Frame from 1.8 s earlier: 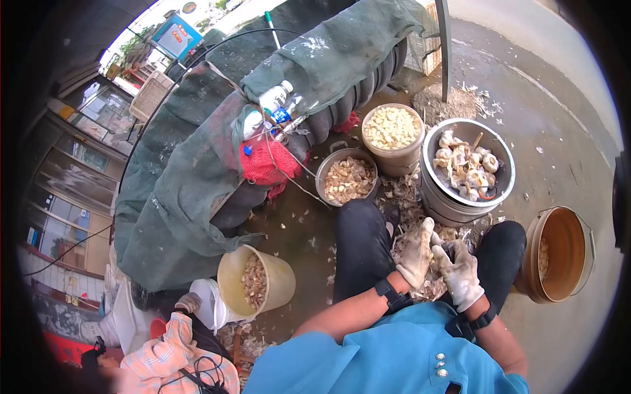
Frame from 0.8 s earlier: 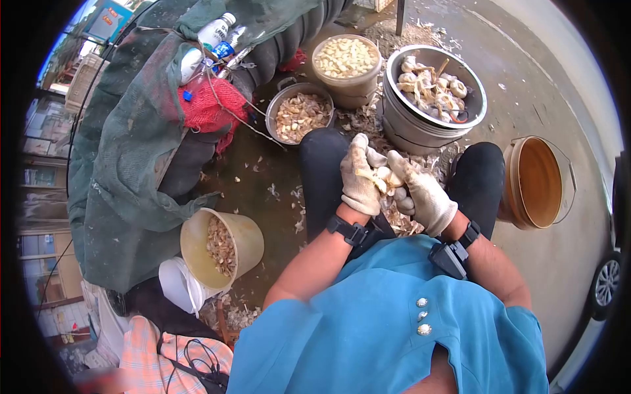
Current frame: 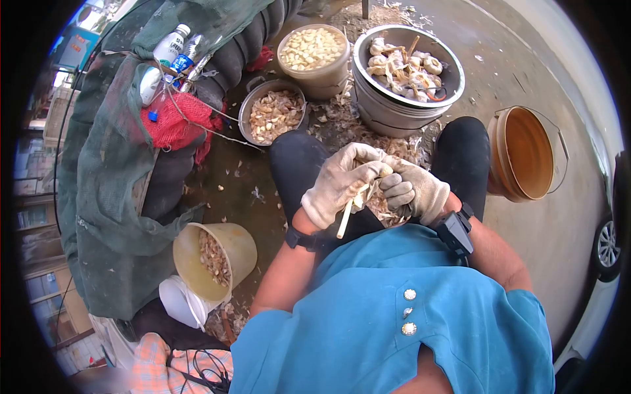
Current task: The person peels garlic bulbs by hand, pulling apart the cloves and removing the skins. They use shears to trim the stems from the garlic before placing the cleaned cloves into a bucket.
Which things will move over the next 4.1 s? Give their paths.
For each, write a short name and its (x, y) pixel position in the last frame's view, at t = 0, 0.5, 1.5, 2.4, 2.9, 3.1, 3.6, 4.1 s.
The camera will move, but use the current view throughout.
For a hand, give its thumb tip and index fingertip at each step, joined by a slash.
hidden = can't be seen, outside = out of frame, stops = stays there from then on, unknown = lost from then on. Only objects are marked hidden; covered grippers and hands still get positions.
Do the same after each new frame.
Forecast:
garlic bulb with stem: (361, 193) (378, 197) (389, 185) (387, 186) (386, 188) (387, 186) (388, 197) (387, 199)
left hand: (375, 164)/(376, 156) (394, 176)/(393, 168) (391, 154)/(397, 157) (386, 157)/(394, 164) (382, 160)/(389, 159) (384, 156)/(391, 157) (399, 172)/(399, 172) (394, 174)/(395, 173)
right hand: (384, 154)/(379, 169) (396, 153)/(392, 173) (411, 157)/(401, 166) (410, 157)/(404, 166) (411, 163)/(396, 157) (407, 166)/(393, 154) (405, 184)/(395, 164) (403, 186)/(394, 169)

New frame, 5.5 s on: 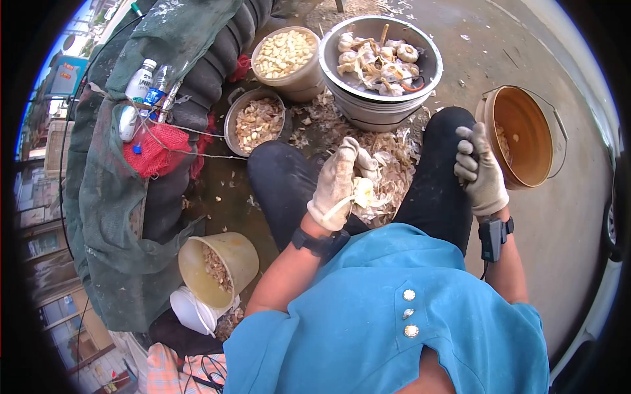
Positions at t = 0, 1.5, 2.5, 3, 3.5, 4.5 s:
garlic bulb with stem: (363, 191) (340, 188) (349, 209) (350, 207) (351, 206) (354, 211)
left hand: (344, 148)/(365, 157) (305, 139)/(327, 159) (360, 172)/(373, 166) (361, 168)/(370, 167) (365, 174)/(373, 173) (370, 175)/(370, 175)
right hand: (482, 128)/(461, 133) (365, 172)/(362, 195) (376, 173)/(367, 166) (386, 184)/(380, 174) (386, 186)/(379, 177) (385, 189)/(377, 180)

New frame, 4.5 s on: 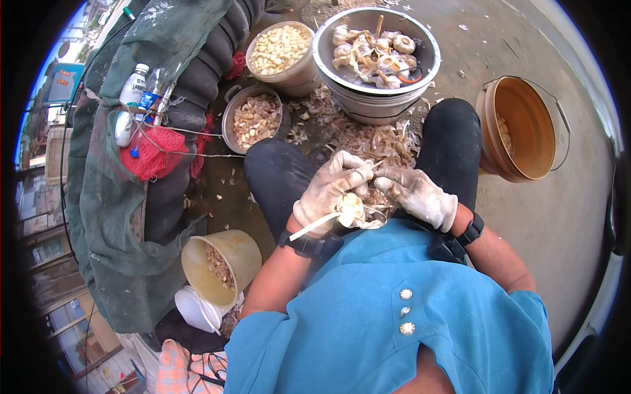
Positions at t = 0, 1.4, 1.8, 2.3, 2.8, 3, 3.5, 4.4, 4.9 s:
garlic clove: (367, 169) (366, 170) (366, 170) (366, 169) (366, 168) (360, 169) (370, 167) (389, 162) (516, 115)
left hand: (366, 172)/(366, 171) (367, 173)/(366, 171) (364, 174)/(368, 175) (351, 169)/(368, 167) (354, 164)/(371, 161) (343, 157)/(365, 157) (372, 180)/(380, 175) (349, 158)/(365, 160) (332, 135)/(372, 142)
right hand: (382, 185)/(375, 176) (382, 187)/(377, 173) (381, 187)/(373, 179) (382, 183)/(370, 180) (384, 183)/(374, 177) (379, 198)/(371, 188) (373, 166)/(380, 162) (399, 154)/(380, 162) (531, 129)/(501, 108)

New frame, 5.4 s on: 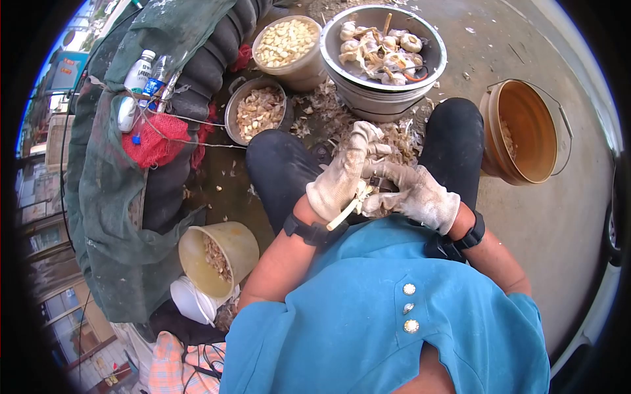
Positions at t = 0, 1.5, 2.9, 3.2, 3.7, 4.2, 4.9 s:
garlic bulb with stem: (365, 197) (376, 167) (352, 147) (350, 149) (342, 146) (338, 142) (328, 144)
yellowish garlic cloves: hidden hidden (430, 123) (404, 124) hidden hidden hidden
left hand: (383, 163)/(385, 129) (379, 175)/(385, 168) (336, 158)/(352, 135) (338, 149)/(359, 139) (339, 148)/(348, 144) (342, 148)/(340, 149) (321, 144)/(331, 138)
right hand: (369, 209)/(361, 172) (381, 158)/(385, 164) (439, 115)/(419, 115) (408, 107)/(400, 115) (256, 77)/(263, 84) (331, 132)/(339, 140) (329, 110)/(332, 120)

